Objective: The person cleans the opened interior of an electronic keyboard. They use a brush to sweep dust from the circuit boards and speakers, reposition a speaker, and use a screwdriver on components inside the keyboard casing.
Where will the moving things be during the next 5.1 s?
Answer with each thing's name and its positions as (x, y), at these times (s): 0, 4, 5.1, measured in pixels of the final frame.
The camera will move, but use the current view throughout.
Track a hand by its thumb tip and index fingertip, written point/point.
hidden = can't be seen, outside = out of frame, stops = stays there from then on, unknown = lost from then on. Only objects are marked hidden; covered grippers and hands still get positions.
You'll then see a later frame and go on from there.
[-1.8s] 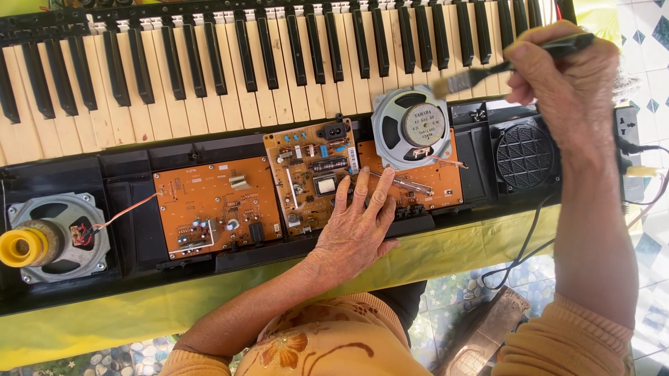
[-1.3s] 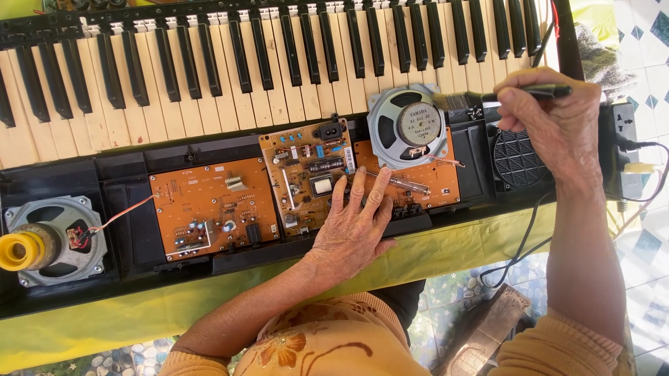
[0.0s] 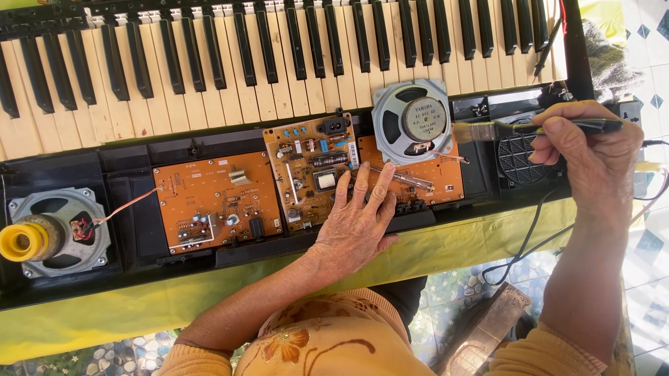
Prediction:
black-handled paintbrush: (531, 129) hidden (541, 109)

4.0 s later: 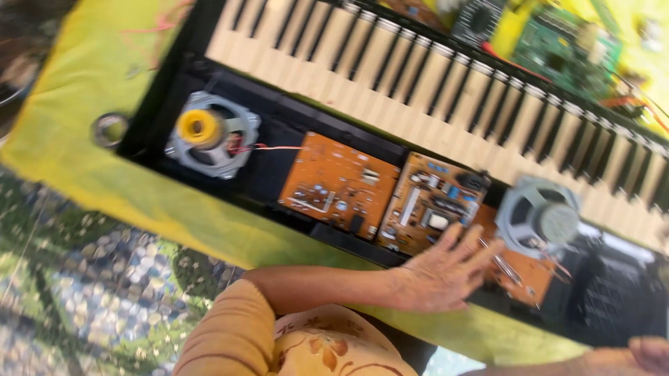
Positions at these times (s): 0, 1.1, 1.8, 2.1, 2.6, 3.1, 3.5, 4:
black-handled paintbrush: hidden outside (596, 275) (598, 290) (649, 315) (618, 299) (593, 261) (648, 234)

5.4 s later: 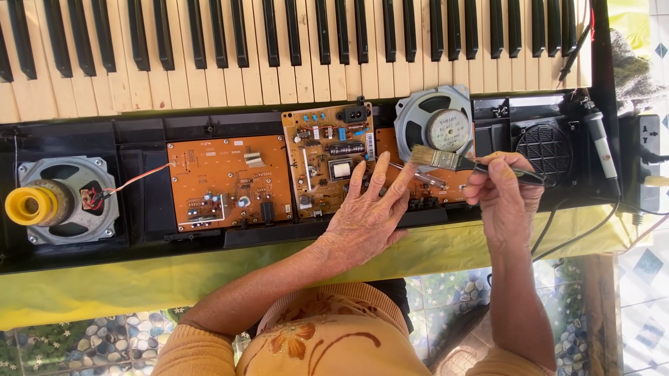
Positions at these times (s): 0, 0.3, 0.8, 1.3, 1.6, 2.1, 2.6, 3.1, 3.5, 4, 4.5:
black-handled paintbrush: (477, 166) (488, 172) (471, 201) (525, 177) (511, 207) (470, 217) (496, 210) (503, 205) (548, 196) (543, 143) (473, 179)
right hand: (496, 160)/(488, 161) (516, 174)/(505, 171) (477, 200)/(483, 197) (531, 175)/(537, 179) (512, 201)/(521, 200) (461, 216)/(474, 214) (483, 209)/(491, 207) (498, 197)/(505, 195) (542, 191)/(553, 189) (535, 133)/(540, 137) (457, 185)/(458, 185)

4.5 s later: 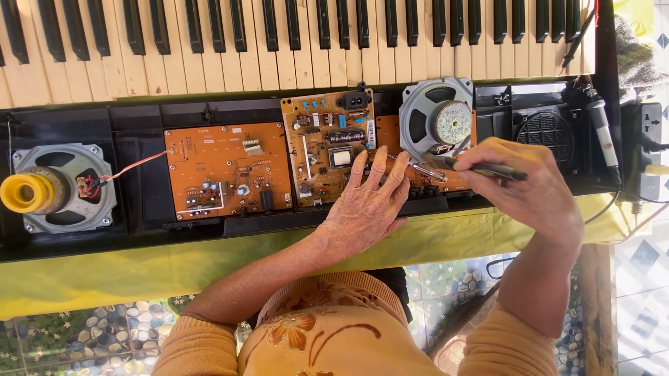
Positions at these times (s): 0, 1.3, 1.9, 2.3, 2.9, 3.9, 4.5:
black-handled paintbrush: (473, 166) (445, 62) (486, 21) (492, 29) (484, 40) (557, 93) (554, 96)
right hand: (457, 173)/(458, 172) (419, 81)/(421, 83) (486, 13)/(489, 12) (487, 15)/(484, 19) (476, 34)/(473, 33) (539, 82)/(543, 85) (531, 100)/(530, 98)

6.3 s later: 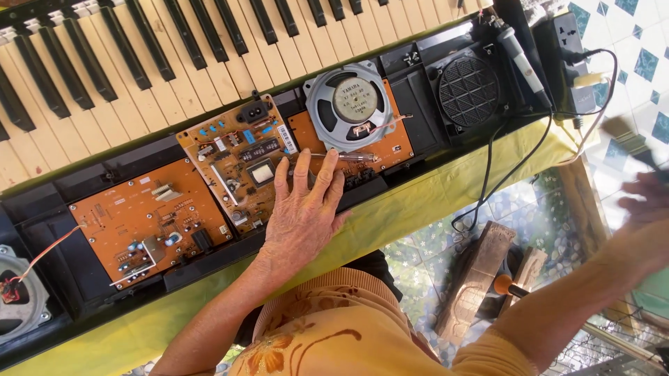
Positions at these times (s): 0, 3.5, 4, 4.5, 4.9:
left hand: (351, 212)/(336, 173) outside outside (96, 266)/(76, 247) (248, 234)/(236, 198)

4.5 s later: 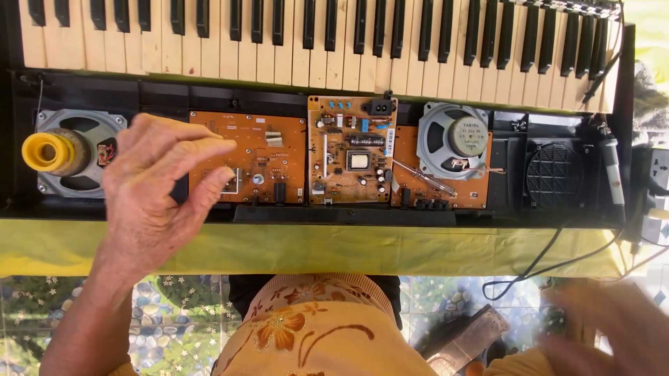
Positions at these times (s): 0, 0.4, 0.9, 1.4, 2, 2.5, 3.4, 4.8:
grey Yamaha speaker: (454, 140) (454, 140) (454, 140) (454, 140) (454, 140) (458, 140) (452, 144) (492, 140)
left hand: (233, 168)/(227, 146) (343, 203)/(354, 169) (424, 205)/(430, 161) (438, 184)/(440, 148) (465, 215)/(468, 180) (440, 142)/(420, 121) (426, 115)/(423, 114) (471, 145)/(469, 105)
right hand: (541, 312)/(539, 267) (499, 193)/(510, 160) (544, 152)/(537, 148) (524, 168)/(516, 160) (502, 173)/(497, 169) (511, 145)/(504, 137) (488, 121)/(487, 131) (554, 150)/(542, 154)

